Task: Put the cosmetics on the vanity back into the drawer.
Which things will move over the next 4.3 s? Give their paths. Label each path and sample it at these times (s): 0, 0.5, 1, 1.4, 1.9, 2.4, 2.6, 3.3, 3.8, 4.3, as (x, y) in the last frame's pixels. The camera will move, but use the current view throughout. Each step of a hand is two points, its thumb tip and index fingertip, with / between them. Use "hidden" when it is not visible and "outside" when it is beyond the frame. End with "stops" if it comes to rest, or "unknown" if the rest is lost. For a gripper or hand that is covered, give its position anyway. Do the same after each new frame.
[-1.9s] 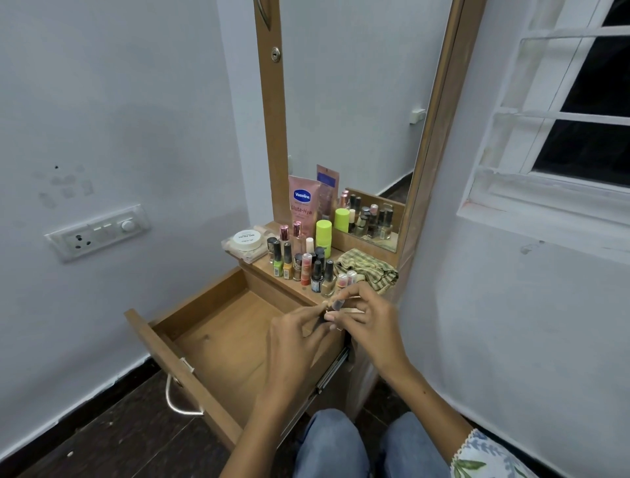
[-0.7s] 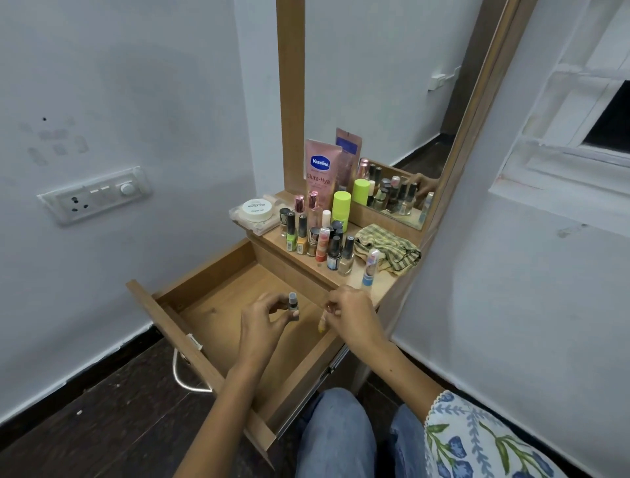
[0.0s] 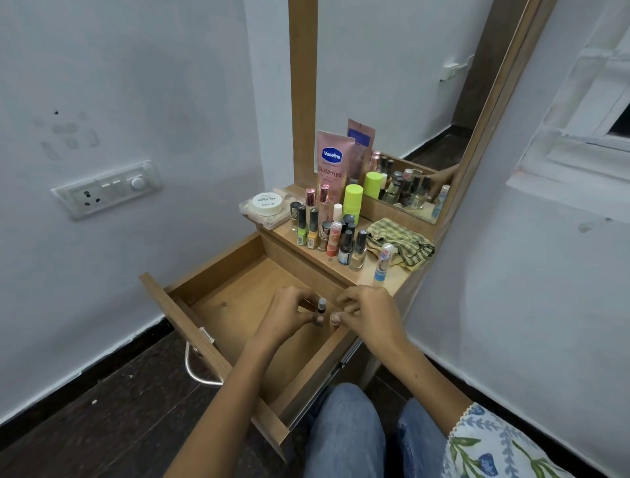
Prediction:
blue and white lip balm tube: (383, 263) (382, 261) (335, 277) (293, 275) (291, 281) (290, 285) (292, 288) (307, 298) (312, 307) (313, 306)
coral pink lip balm tube: (334, 239) (334, 239) (334, 239) (334, 238) (309, 268) (318, 311) stops
left hand: (322, 319)/(324, 308) (323, 324)/(332, 311) (336, 296)/(334, 273) (298, 290)/(297, 274) (294, 294)/(292, 283) (293, 297)/(294, 286) (294, 299)/(294, 287) (305, 307)/(309, 292) (308, 313)/(314, 302) (305, 312)/(318, 295)
right hand: (336, 313)/(336, 299) (381, 266)/(386, 250) (338, 274)/(348, 261) (332, 246)/(339, 224) (311, 262)/(313, 254) (315, 304)/(318, 303) (317, 306)/(320, 304) (330, 303)/(332, 301) (337, 300)/(340, 298) (340, 299)/(341, 295)

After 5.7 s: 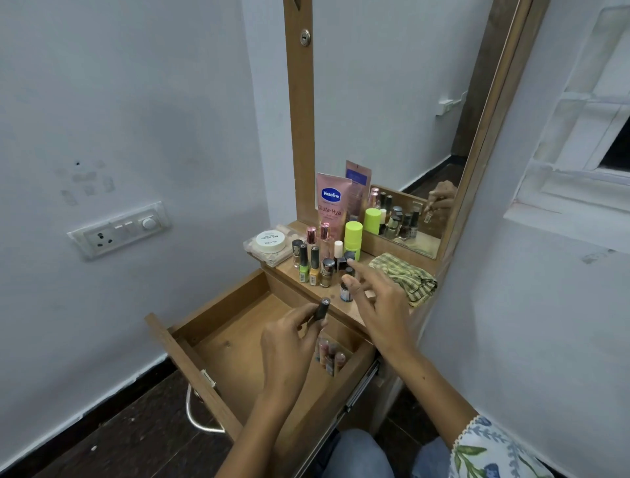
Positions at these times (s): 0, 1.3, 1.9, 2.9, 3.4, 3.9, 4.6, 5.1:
beige nail polish with black cap: (319, 313) (304, 359) (317, 375) stops
black nail polish with white label: (346, 285) (328, 376) stops
dark maroon nail polish: (342, 266) (342, 266) (342, 266) (308, 308) (279, 339) (273, 339) (286, 354) (296, 361)
glitter nail polish with grey cap: (327, 273) (327, 273) (327, 273) (327, 273) (325, 275) (302, 346) (307, 364) (307, 364)
left hand: (323, 323)/(324, 305) (312, 361)/(309, 350) (322, 368)/(325, 358) (316, 318)/(316, 298) (294, 346)/(291, 333) (288, 343)/(283, 337) (295, 356)/(296, 348) (297, 361)/(304, 348)
right hand: (344, 281)/(347, 266) (320, 365)/(319, 356) (345, 325)/(343, 321) (321, 287)/(321, 279) (336, 292)/(329, 282) (297, 345)/(295, 325) (309, 345)/(311, 338) (337, 308)/(334, 303)

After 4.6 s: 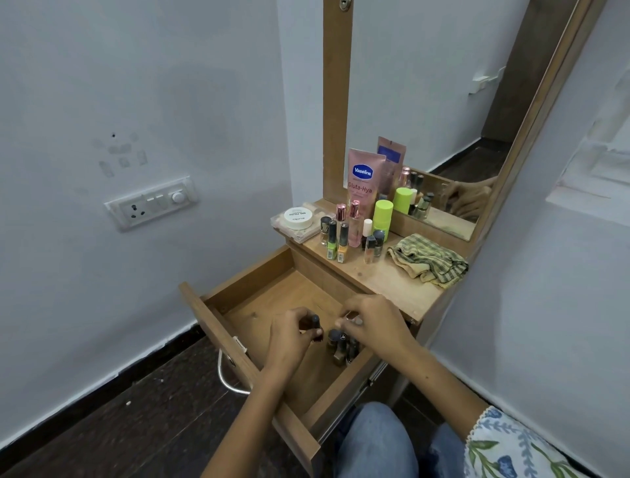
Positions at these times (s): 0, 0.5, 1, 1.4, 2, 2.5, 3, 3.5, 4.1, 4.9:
small nude nail polish with black cap: (370, 249) (370, 249) (372, 250) (344, 271) (327, 289) (333, 310) stops
clear nail polish with wide black cap: (378, 242) (378, 242) (378, 242) (378, 242) (379, 247) (366, 286) (349, 310) (336, 358) (339, 368) (339, 368)
left hand: (322, 329)/(323, 322) (323, 335)/(330, 322) (334, 304)/(333, 288) (344, 285)/(343, 266) (329, 296)/(330, 286) (329, 316)/(333, 306) (323, 311)/(333, 298) (313, 309)/(314, 295) (315, 299)/(316, 287) (324, 243)/(327, 216)
right hand: (337, 319)/(338, 313) (366, 284)/(363, 279) (370, 259)/(374, 244) (345, 272)/(348, 264) (371, 251)/(378, 243) (364, 287)/(372, 276) (346, 313)/(351, 301) (329, 354)/(329, 343) (335, 337)/(342, 335) (348, 252)/(354, 235)

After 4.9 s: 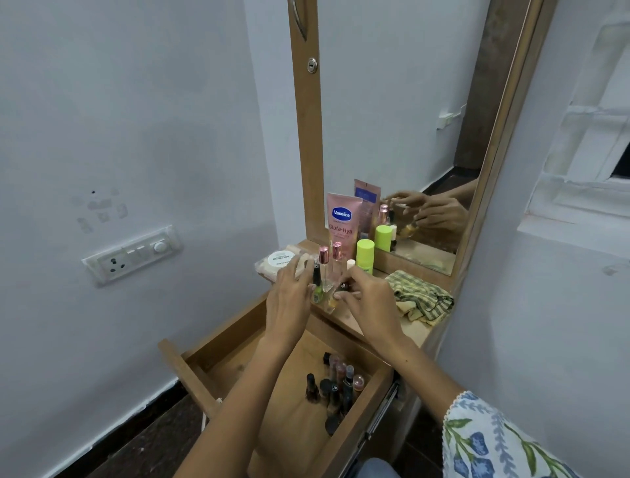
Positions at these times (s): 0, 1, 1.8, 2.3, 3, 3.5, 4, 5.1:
orange nail polish with black cap: (334, 299) (320, 421) stops
green nail polish with black cap: (317, 285) (287, 380) (309, 417) stops
dark nail polish with white cap: (350, 265) (350, 265) (350, 265) (350, 265) (308, 302) (270, 322) (273, 343) (299, 403)
clear nail polish with patterned dark cap: (310, 273) (310, 273) (310, 273) (310, 273) (310, 273) (303, 287) (294, 302) (320, 380)
left hand: (310, 288)/(311, 260) (288, 374)/(291, 360) (311, 408)/(316, 394) (324, 346)/(324, 336) (317, 317)/(314, 294) (281, 335)/(274, 321) (284, 360)/(280, 345) (293, 402)/(298, 389)
right hand: (334, 296)/(338, 278) (311, 404)/(310, 391) (338, 373)/(335, 365) (356, 287)/(357, 264) (308, 300)/(314, 288) (309, 290)/(303, 264) (301, 305)/(300, 298) (319, 378)/(316, 366)

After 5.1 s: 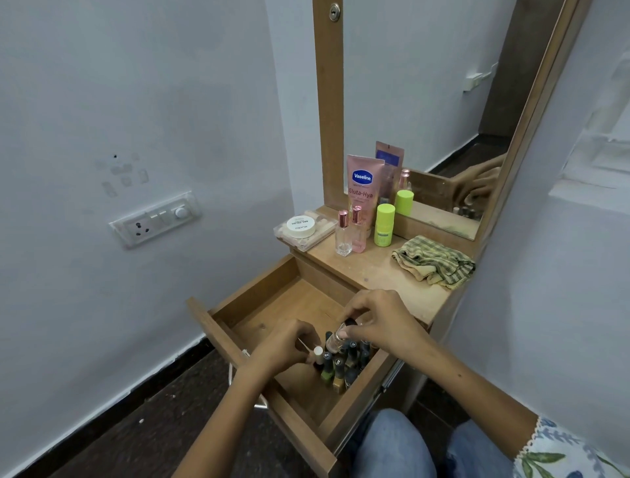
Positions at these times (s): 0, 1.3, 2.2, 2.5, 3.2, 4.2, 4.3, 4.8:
clear nail polish with patterned dark cap: (340, 336) (340, 388) stops
pink perfume bottle: (357, 230) (357, 230) (364, 229) (383, 245) (326, 351) (323, 402) stops
clear perfume bottle with pink cap: (344, 234) (344, 234) (348, 227) (350, 229) (286, 302) (294, 366) (297, 373) (312, 393)
left hand: (312, 357)/(317, 345) (337, 306)/(329, 279) (351, 240)/(340, 208) (352, 239)/(347, 209) (286, 310)/(283, 276) (294, 370)/(301, 344) (298, 376)/(304, 355) (306, 394)/(317, 380)
right hand: (339, 334)/(336, 322) (375, 279)/(375, 266) (365, 234)/(369, 210) (385, 246)/(393, 222) (329, 349)/(330, 319) (330, 387)/(316, 377) (337, 371)/(323, 367) (363, 342)/(347, 342)

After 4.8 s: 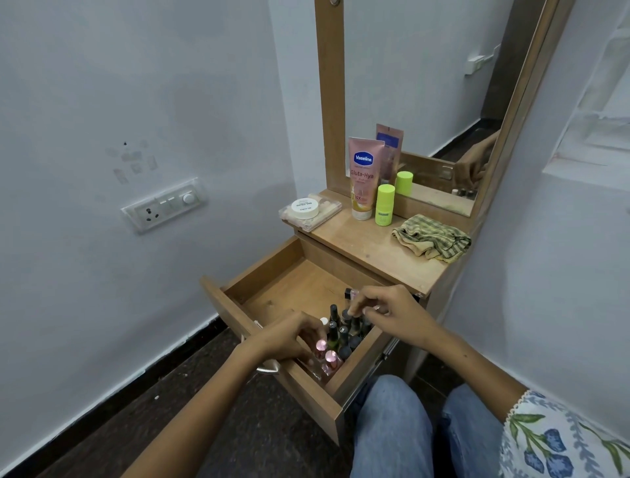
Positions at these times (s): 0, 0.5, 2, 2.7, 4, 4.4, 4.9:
lime green roll-on bottle: (384, 205) (384, 205) (303, 297) (305, 344) stops
pink Vaseline lotion tube: (363, 177) (363, 177) (363, 177) (363, 177) (359, 178) (335, 208) (306, 245)
left hand: (313, 359)/(323, 346) (313, 321)/(324, 305) (313, 309)/(306, 286) (301, 348)/(317, 331) (359, 241)/(343, 211) (344, 248)/(317, 208) (299, 284)/(284, 252)
right hand: (365, 309)/(351, 309) (373, 286)/(360, 282) (322, 282)/(319, 269) (343, 287)/(341, 282) (363, 178)/(367, 155) (352, 180)/(351, 171) (328, 223)/(331, 216)

